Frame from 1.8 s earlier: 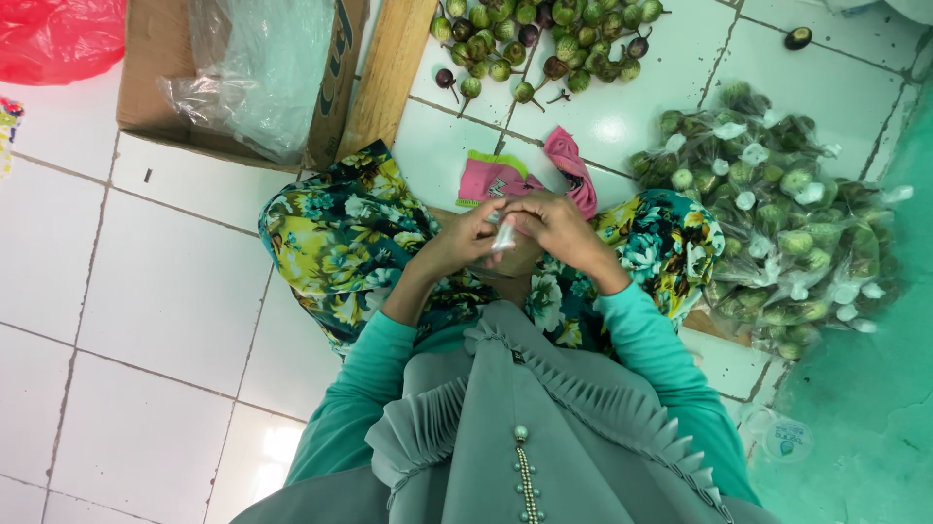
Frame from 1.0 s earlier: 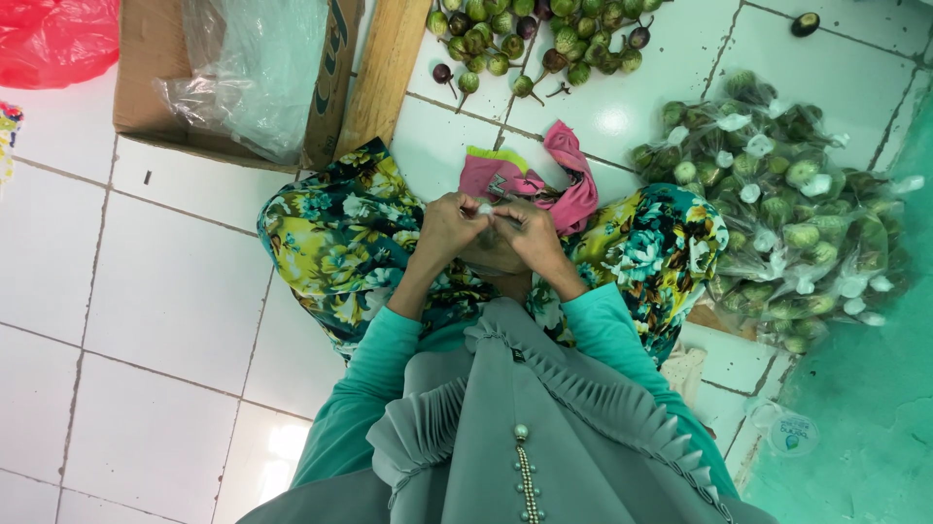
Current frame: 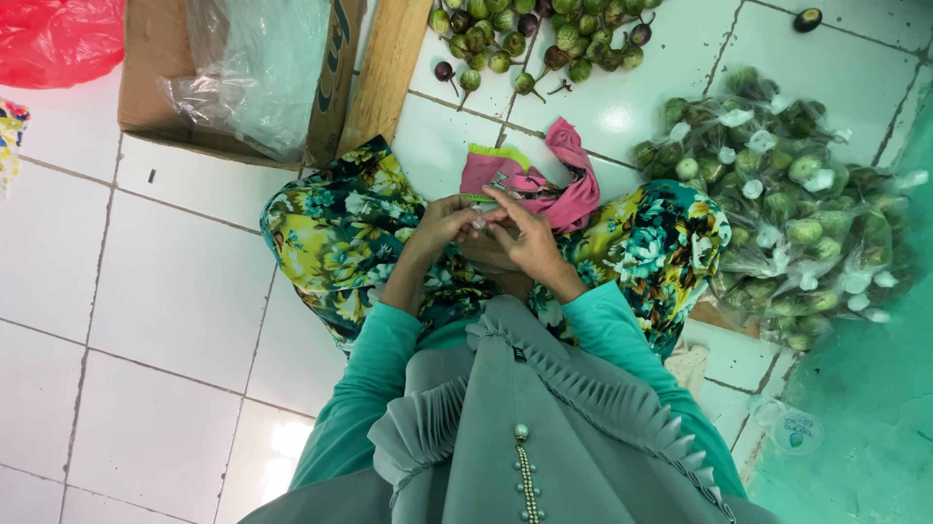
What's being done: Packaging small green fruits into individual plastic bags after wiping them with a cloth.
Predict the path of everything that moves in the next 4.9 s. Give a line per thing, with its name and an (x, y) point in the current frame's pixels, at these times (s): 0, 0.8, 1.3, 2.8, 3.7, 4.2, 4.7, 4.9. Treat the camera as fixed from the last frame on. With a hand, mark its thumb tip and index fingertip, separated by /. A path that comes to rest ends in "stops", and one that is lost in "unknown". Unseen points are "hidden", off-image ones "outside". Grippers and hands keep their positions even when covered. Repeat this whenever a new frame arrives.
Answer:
small filled plastic bag of fruit: (483, 213) (512, 206) (655, 166) hidden hidden hidden hidden hidden
pink cloth with green trim: (542, 179) (542, 179) (542, 179) (509, 207) (444, 190) stops
clear plastic bag: hidden hidden hidden hidden hidden hidden (289, 68) (337, 67)
left hand: (478, 214)/(479, 211) (500, 232)/(509, 195) (616, 204)/(639, 165) (517, 216)/(523, 199) (282, 87)/(264, 75) (297, 79)/(294, 71) (289, 75)/(285, 56) (314, 96)/(314, 70)
right hand: (488, 227)/(483, 189) (512, 199)/(511, 189) (671, 157)/(673, 143) (532, 213)/(511, 202) (331, 83)/(326, 62) (304, 98)/(307, 85) (344, 115)/(326, 101) (413, 118)/(401, 102)

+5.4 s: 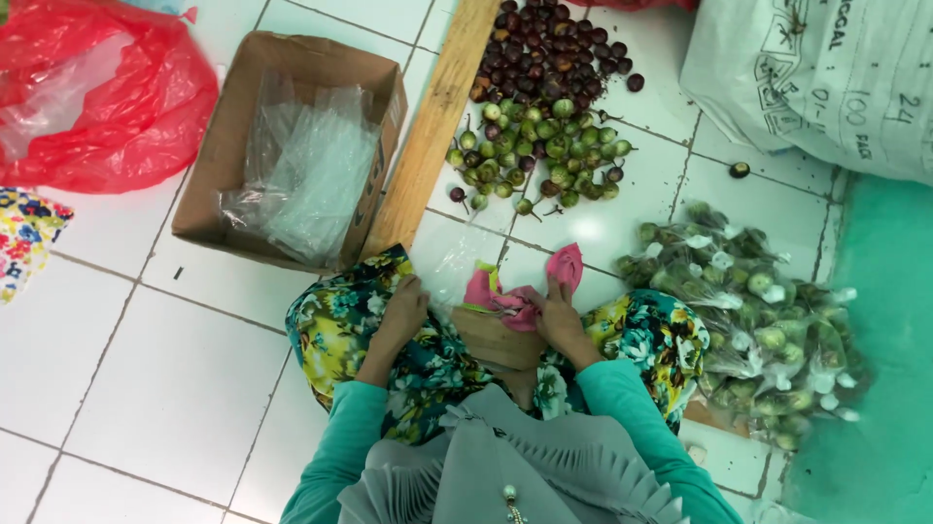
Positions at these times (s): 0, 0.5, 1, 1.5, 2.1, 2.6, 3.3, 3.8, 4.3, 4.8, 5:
pink cloth with green trim: (519, 295) (586, 283) (595, 266) (583, 260) (598, 258) (571, 285) (554, 302) (553, 292) (566, 295) stops
clear plastic bag: (452, 262) (483, 265) (483, 265) (483, 265) (483, 265) (483, 265) (483, 265) (483, 265) (483, 265) (483, 265) (459, 254)
dark purple-green fruit: hidden hidden hidden (537, 93) (537, 268) (542, 295) (528, 289) (518, 284) (498, 281) (544, 261) (544, 261)
left hand: (428, 292)/(422, 280) (491, 204)/(489, 188) (536, 107)/(542, 84) (554, 99)/(561, 66) (555, 281)/(550, 237) (577, 311)/(567, 269) (553, 290)/(543, 287) (523, 274)/(524, 285) (500, 272)/(513, 285) (515, 234)/(511, 225) (496, 237)/(487, 227)
right hand: (536, 316)/(525, 294) (589, 265)/(582, 264) (575, 256)/(572, 264) (568, 271)/(552, 246) (601, 247)/(593, 236) (576, 259)/(569, 277) (553, 271)/(557, 287) (540, 277)/(542, 266) (575, 272)/(594, 261) (572, 253)/(565, 268) (574, 250)/(566, 265)

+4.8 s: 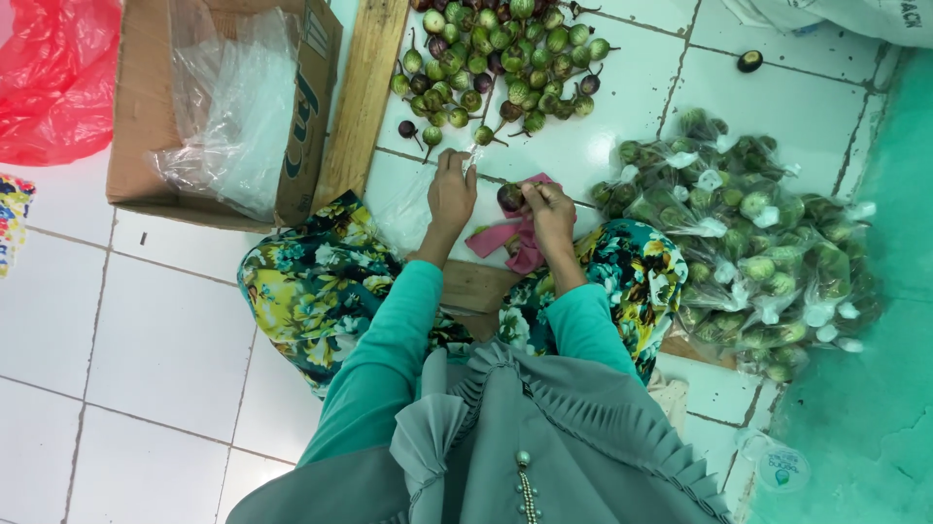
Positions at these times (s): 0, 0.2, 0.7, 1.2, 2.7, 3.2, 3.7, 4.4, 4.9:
pink cloth with green trim: (518, 233) (518, 233) (518, 233) (518, 233) (521, 225) (519, 210) (506, 206) (504, 209) (500, 202)
clear plastic bag: (418, 199) (421, 193) (444, 209) (486, 213) (358, 174) (373, 171) stops
dark purple-green fruit: (510, 195) (509, 195) (518, 177) (500, 203) (381, 198) stops
left hand: (472, 168)/(468, 157) (460, 172)/(449, 161) (472, 195)/(469, 193) (477, 213)/(479, 209) (339, 187)/(338, 184) (474, 194)/(488, 185) (441, 145)/(424, 123) (519, 206)/(493, 172) (509, 207)/(491, 185)
right hand: (527, 185)/(521, 203) (529, 182)/(522, 200) (543, 176)/(538, 171) (516, 209)/(509, 202) (513, 235)/(516, 207) (529, 212)/(525, 206) (531, 200)/(534, 161) (516, 197)/(508, 183) (507, 224)/(501, 193)

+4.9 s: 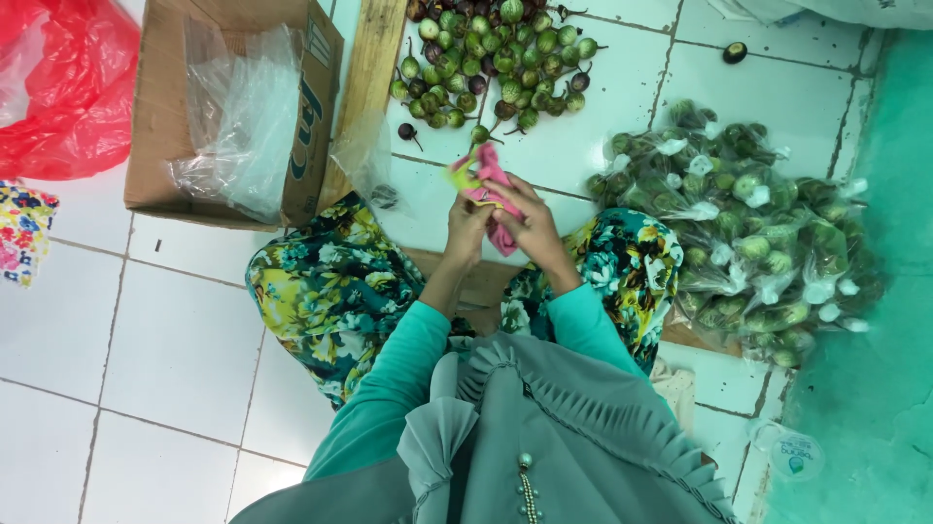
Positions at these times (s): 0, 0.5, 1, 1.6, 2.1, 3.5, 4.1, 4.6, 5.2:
pink cloth with green trim: (487, 189) (523, 170) (504, 197) (499, 205) (512, 211) (512, 211) (512, 211) (522, 209) (514, 202)
clear plastic bag: (367, 169) (367, 169) (367, 169) (367, 169) (367, 169) (381, 156) (382, 165) (430, 142) (430, 142)
dark purple-green fruit: (383, 196) (383, 196) (383, 196) (383, 196) (383, 196) hidden (385, 186) (394, 168) (394, 168)
small green fruit: hidden (480, 194) (494, 212) (494, 223) (474, 221) hidden hidden (416, 165) (416, 165)
small green fruit: (480, 134) (480, 134) (480, 134) (480, 134) (480, 134) (480, 134) (480, 134) (480, 134) (477, 162)
left hand: (500, 201)/(482, 181) (471, 190)/(479, 194) (498, 198)/(496, 202) (491, 213)/(495, 229) (463, 205)/(474, 227) (354, 153)/(352, 153) (330, 158)/(330, 159) (476, 182)/(480, 170) (481, 132)/(483, 129)
right hand: (495, 212)/(488, 182) (538, 186)/(550, 147) (514, 196)/(534, 161) (498, 213)/(504, 179) (491, 204)/(493, 193) (367, 152)/(364, 148) (417, 139)/(389, 136) (525, 223)/(514, 202) (517, 224)/(504, 200)

